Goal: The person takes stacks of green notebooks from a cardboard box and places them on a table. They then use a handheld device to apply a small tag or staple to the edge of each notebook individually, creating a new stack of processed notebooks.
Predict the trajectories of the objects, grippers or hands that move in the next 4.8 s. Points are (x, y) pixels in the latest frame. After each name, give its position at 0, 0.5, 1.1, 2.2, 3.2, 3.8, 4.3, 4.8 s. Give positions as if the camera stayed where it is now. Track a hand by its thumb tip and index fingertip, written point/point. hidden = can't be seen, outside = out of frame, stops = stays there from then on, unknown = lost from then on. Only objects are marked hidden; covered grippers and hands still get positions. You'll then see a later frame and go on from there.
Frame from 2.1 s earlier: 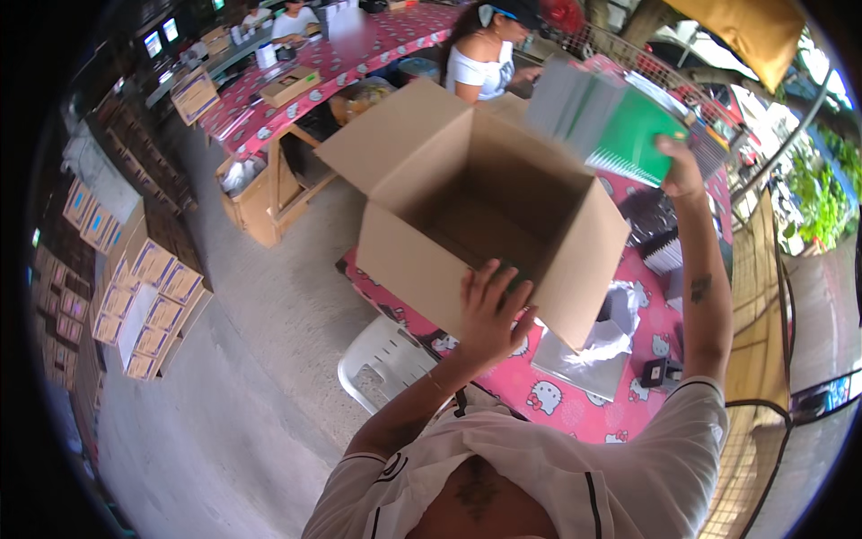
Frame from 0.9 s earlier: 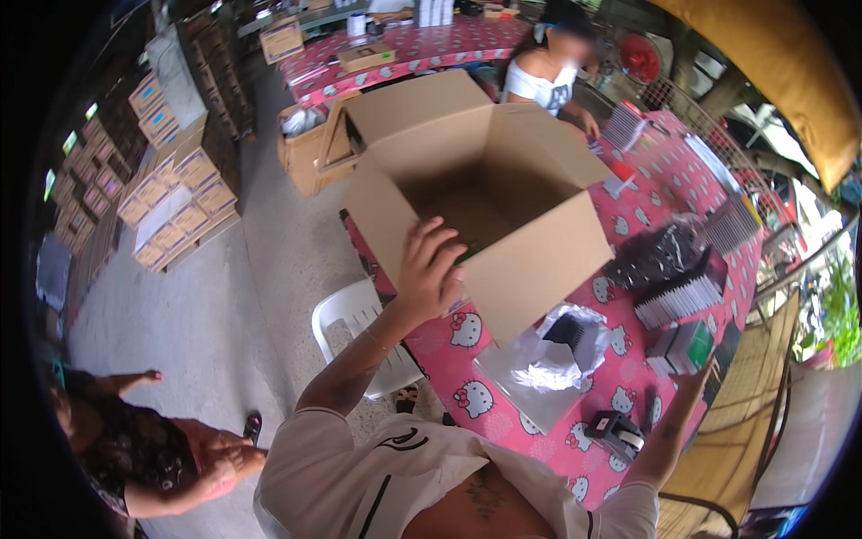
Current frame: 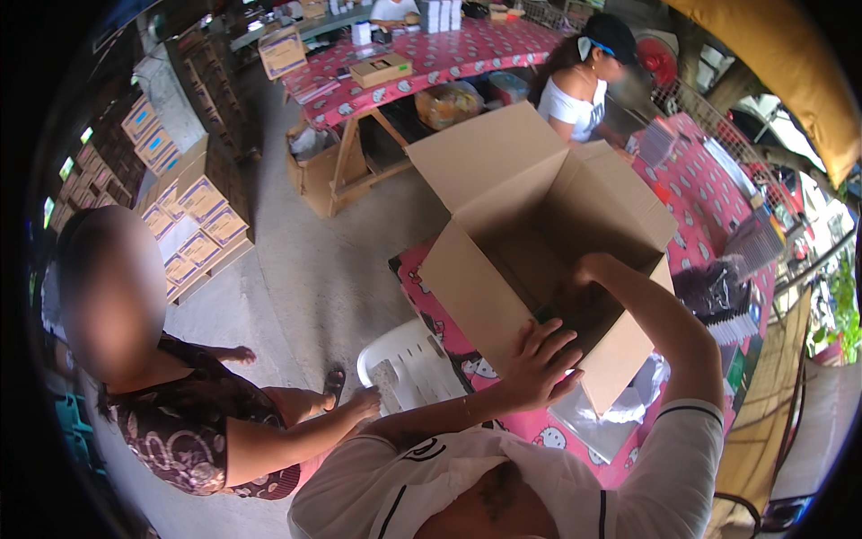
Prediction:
open cardboard box: (545, 249) (538, 260) (540, 260) (560, 259) stops
stack of green notebooks: hidden (544, 317) (547, 312) (586, 188) (552, 200) (691, 446) outside outside
stack of green notebooks: hidden hidden hidden (553, 314) (553, 302) (713, 392) outside outside
left hand: (577, 373)/(578, 353) (585, 398)/(590, 370) (581, 399)/(589, 370) (553, 250)/(508, 204) (542, 257)/(497, 217) (539, 339)/(532, 287) (669, 514)/(676, 505) outside/(680, 534)
right hand: (567, 304)/(565, 291) (543, 328)/(534, 315) (551, 336)/(542, 323) (582, 224)/(562, 208) (546, 300)/(529, 275) (713, 409)/(725, 411) outside outside

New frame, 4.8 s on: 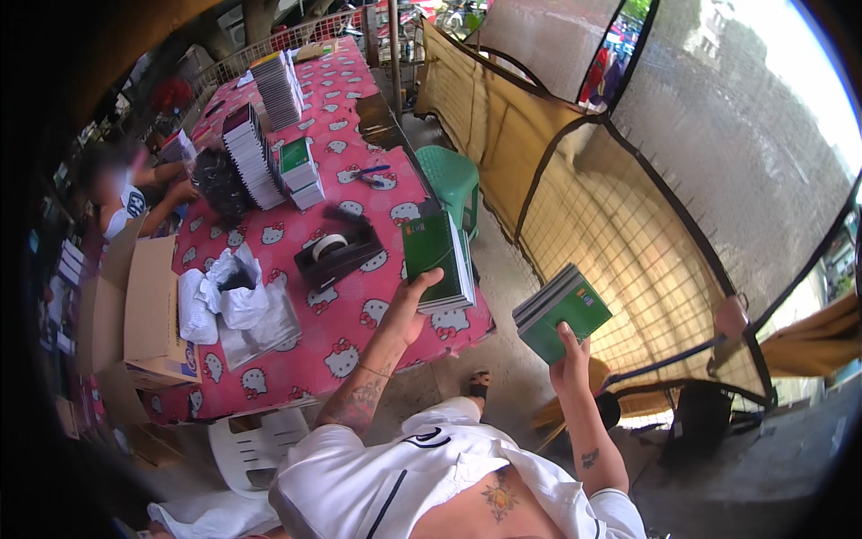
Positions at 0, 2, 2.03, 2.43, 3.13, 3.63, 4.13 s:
stack of green notebooks: (438, 260) (336, 150) (337, 163) stops
stack of green notebooks: (562, 314) (380, 110) (378, 111) (377, 113) (354, 90) (333, 128) (335, 130)
left hand: (438, 272)/(444, 263) (351, 135)/(327, 131) (357, 132)/(333, 127) (385, 119)/(361, 114) (355, 98)/(330, 113) (324, 132)/(322, 144) (337, 126)/(314, 139)
right hand: (561, 326)/(571, 310) (390, 114)/(377, 113) (389, 118)/(375, 114) (392, 122)/(368, 118) (355, 99)/(345, 106) (331, 118)/(324, 127) (331, 132)/(321, 132)

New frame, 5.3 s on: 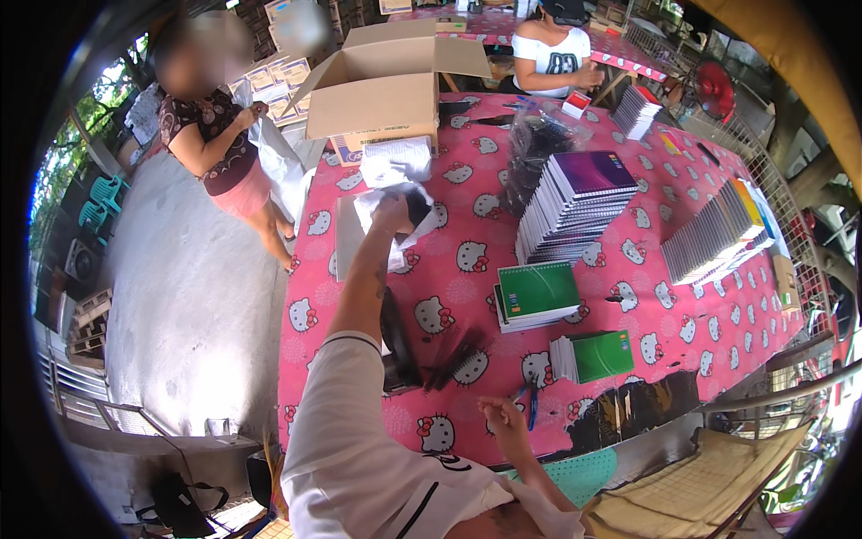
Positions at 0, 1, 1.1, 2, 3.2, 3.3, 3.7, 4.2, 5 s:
white paper wrapper: (400, 218) (449, 303) (471, 288) (509, 423) (591, 453) (595, 441) (487, 449) (408, 464) (312, 493)
large bundle of black spiral coils: (414, 209) (344, 342) (322, 406) (461, 471) (472, 366) (469, 374) stops
left hand: (406, 230)/(397, 197) (393, 352)/(378, 303) (355, 411)/(346, 338) (472, 469)/(440, 452) (507, 393)/(487, 351) (539, 442)/(536, 396) (484, 440)/(472, 428) (434, 468)/(424, 454) (345, 484)/(298, 469)
right hand: (483, 409)/(479, 400) (456, 292)/(451, 269) (480, 309)/(471, 290) (526, 418)/(514, 406) (580, 427)/(560, 418) (572, 426)/(550, 420) (524, 431)/(486, 413) (441, 419)/(416, 420) (385, 454)/(373, 457)

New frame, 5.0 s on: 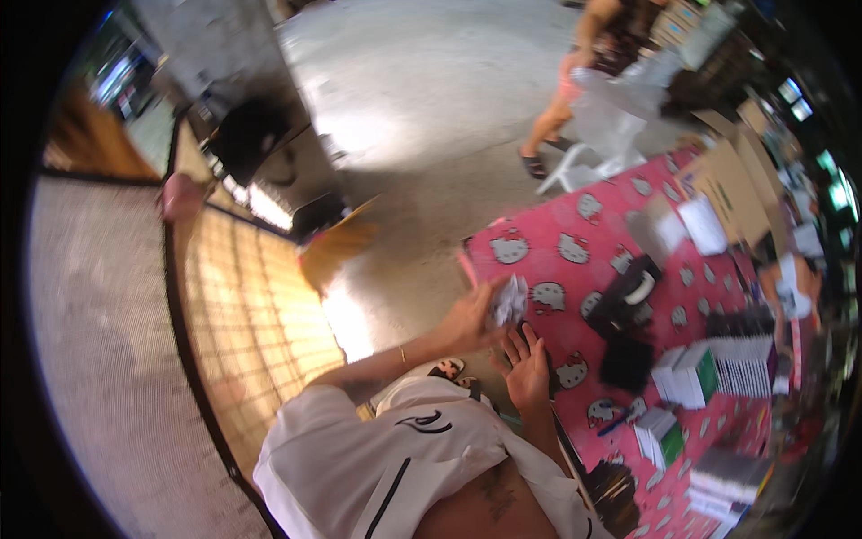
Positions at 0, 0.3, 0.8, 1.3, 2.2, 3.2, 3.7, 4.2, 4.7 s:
white paper wrapper: (509, 302) (329, 188) hidden hidden hidden hidden hidden hidden hidden
small bunch of black spiral coils: hidden hidden (636, 325) (615, 322) (694, 271) (703, 269) (703, 269) (703, 269) hidden
left hand: (504, 324)/(501, 273) (359, 203)/(339, 174) (643, 348)/(646, 315) (616, 353)/(627, 326) (692, 276)/(691, 261) (685, 322)/(694, 307) (628, 341)/(641, 335) (625, 358)/(634, 347) (657, 441)/(672, 436)
right hand: (544, 341)/(522, 331) (516, 351)/(507, 343) (537, 396)/(534, 383) (569, 420)/(566, 407) (579, 430)/(570, 415) (572, 430)/(568, 418) (576, 421)/(578, 412) (615, 454)/(617, 450) (606, 465)/(615, 454)

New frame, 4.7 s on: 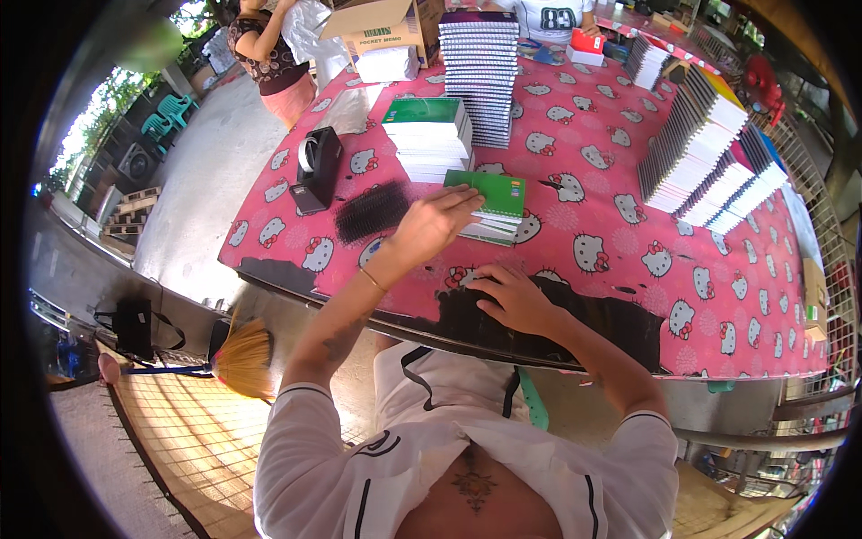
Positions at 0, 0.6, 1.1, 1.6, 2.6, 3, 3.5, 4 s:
green pocket notebook: (486, 193) (502, 185) (498, 267) (511, 275) (494, 284) (485, 292) (482, 297) (481, 301)
single black spiral coil: hidden hidden hidden hidden (438, 273) (424, 281) (426, 280) (441, 292)
left hand: (474, 220)/(480, 196) (498, 213)/(502, 193) (483, 260)/(485, 240) (440, 234)/(426, 210) (446, 277)/(445, 258) (428, 287)/(429, 277) (431, 286)/(430, 272) (450, 297)/(448, 278)
right hand: (480, 306)/(471, 285) (462, 268)/(465, 235) (502, 270)/(516, 233) (523, 279)/(528, 270) (508, 286)/(503, 273) (496, 295)/(491, 282) (494, 301)/(489, 288) (497, 303)/(493, 291)

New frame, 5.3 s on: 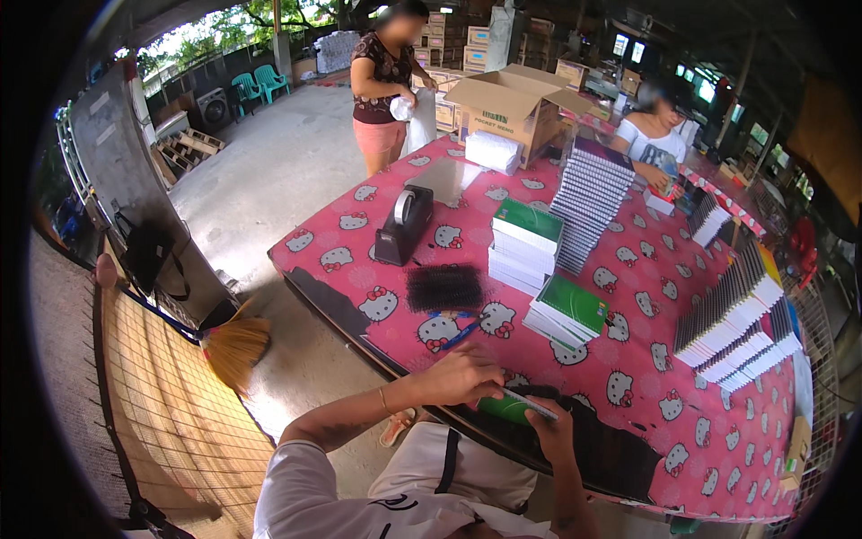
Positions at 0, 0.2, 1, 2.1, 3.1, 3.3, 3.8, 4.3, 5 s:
green pocket notebook: (516, 407) (518, 402) (518, 407) (505, 385) (497, 394) (509, 399) (507, 399) (590, 385) (631, 402)
green pocket notebook: hidden hidden hidden hidden hidden hidden (579, 304) (579, 304) (534, 414)
single black spiral coil: (506, 391) (507, 380) (519, 390) (510, 377) (519, 397) (522, 396) (523, 399) (602, 403) (616, 400)
left hand: (499, 398)/(501, 383) (506, 394)/(505, 354) (512, 417)/(512, 364) (513, 429)/(521, 385) (512, 424)/(522, 388) (517, 399)/(522, 390) (518, 405)/(525, 391) (580, 388)/(585, 375) (515, 374)/(522, 362)
right hand: (528, 411)/(528, 399) (529, 409)/(530, 396) (519, 407)/(519, 394) (517, 394)/(519, 382) (506, 400)/(509, 383) (521, 407)/(525, 389) (536, 405)/(535, 403) (583, 407)/(604, 385) (546, 411)/(564, 390)

